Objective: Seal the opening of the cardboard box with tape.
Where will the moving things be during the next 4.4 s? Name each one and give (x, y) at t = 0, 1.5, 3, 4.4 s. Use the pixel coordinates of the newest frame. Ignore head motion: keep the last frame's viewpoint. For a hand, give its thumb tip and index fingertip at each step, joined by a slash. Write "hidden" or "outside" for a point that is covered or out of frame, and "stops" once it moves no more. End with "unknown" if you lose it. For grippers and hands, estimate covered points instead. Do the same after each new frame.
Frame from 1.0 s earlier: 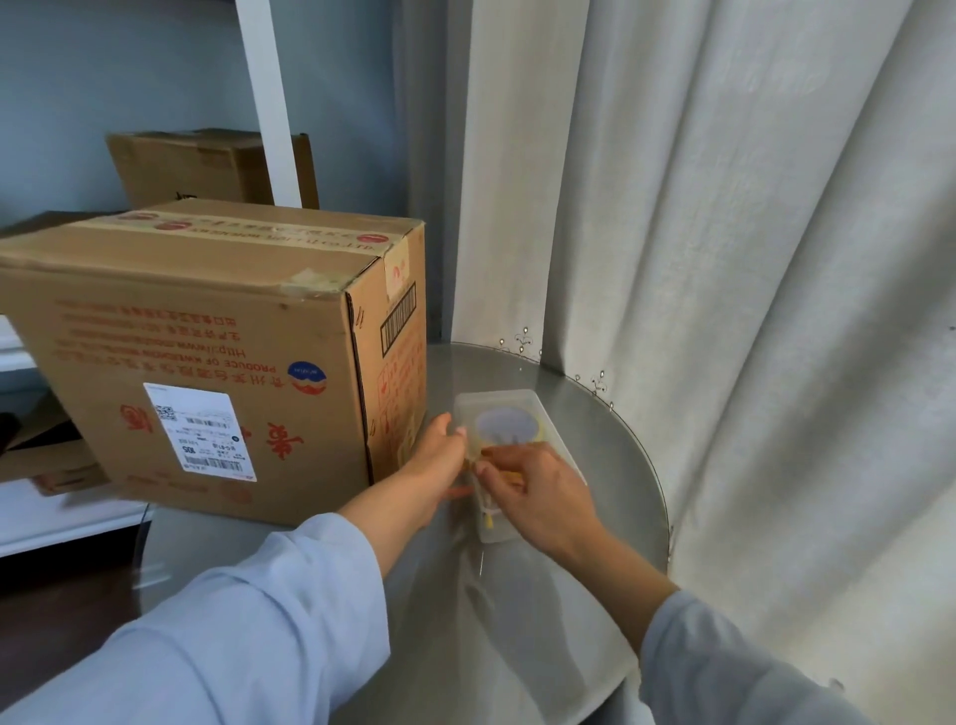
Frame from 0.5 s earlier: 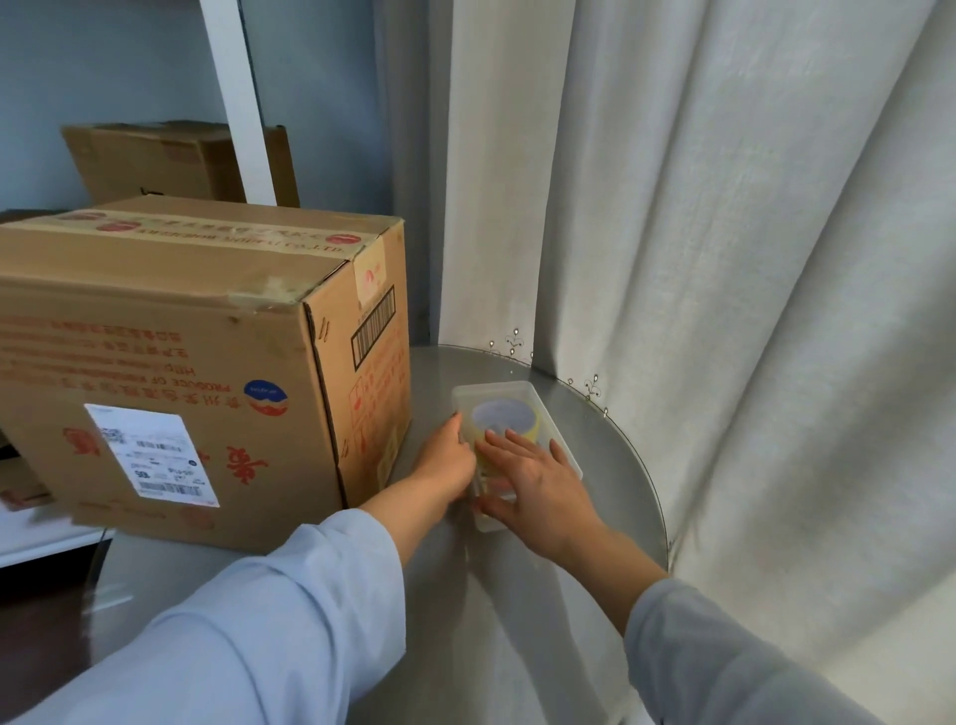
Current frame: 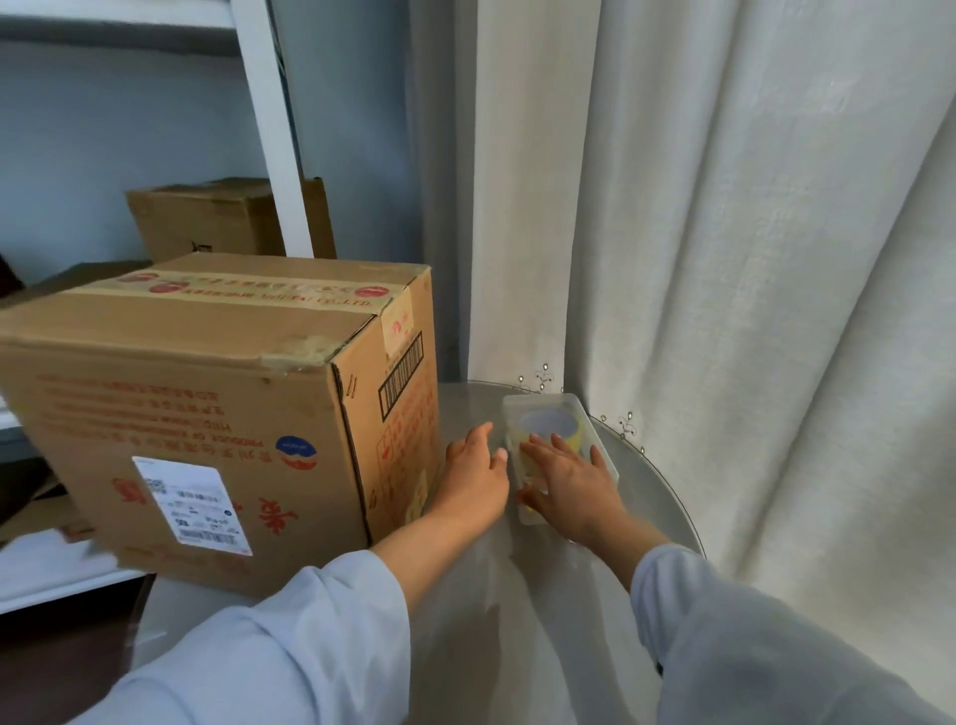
large cardboard box with red print: (232, 411) (321, 422) (315, 412) (353, 371)
clear plastic container: (553, 451) (528, 479) stops
left hand: (501, 445)/(492, 417) (157, 378)/(90, 302) (327, 330)/(343, 260) (156, 272)/(161, 248)
right hand: (515, 486)/(523, 434) (415, 342)/(412, 296) (417, 389)/(457, 366) (439, 315)/(465, 281)

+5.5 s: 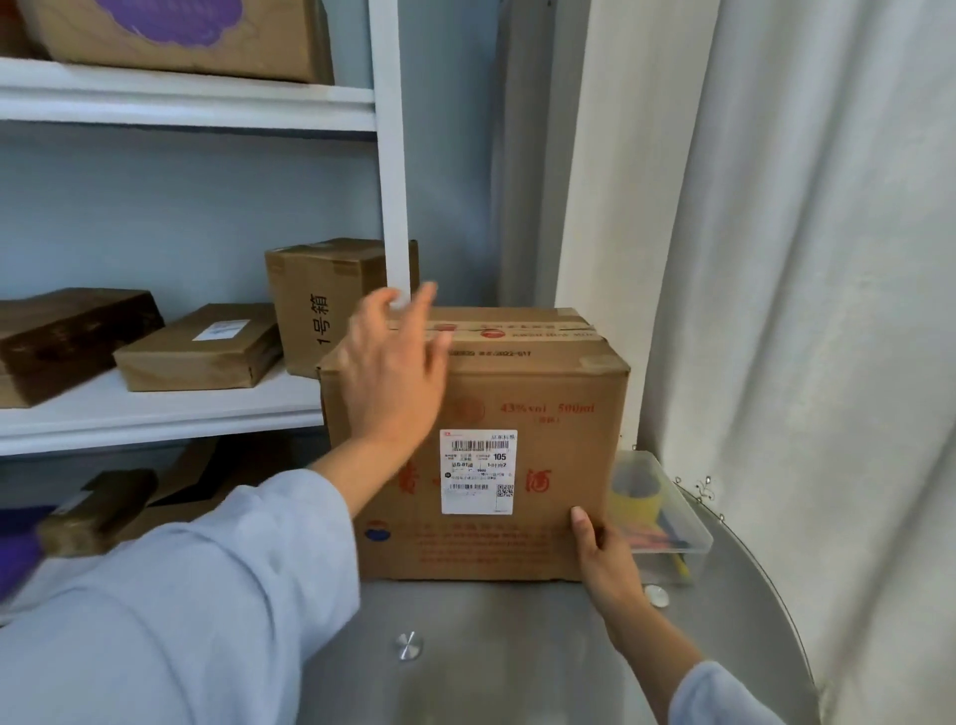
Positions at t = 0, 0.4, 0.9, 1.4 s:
large cardboard box with red print: (475, 448) (480, 441) (453, 453) (453, 459)
clear plastic container: (654, 519) (654, 519) (644, 518) (645, 550)
left hand: (449, 331)/(425, 279) (361, 331)/(320, 347) (334, 359)/(295, 378) (346, 362)/(270, 340)
right hand: (571, 503)/(573, 511) (565, 503)/(571, 514) (599, 513)/(619, 504) (599, 459)/(610, 429)

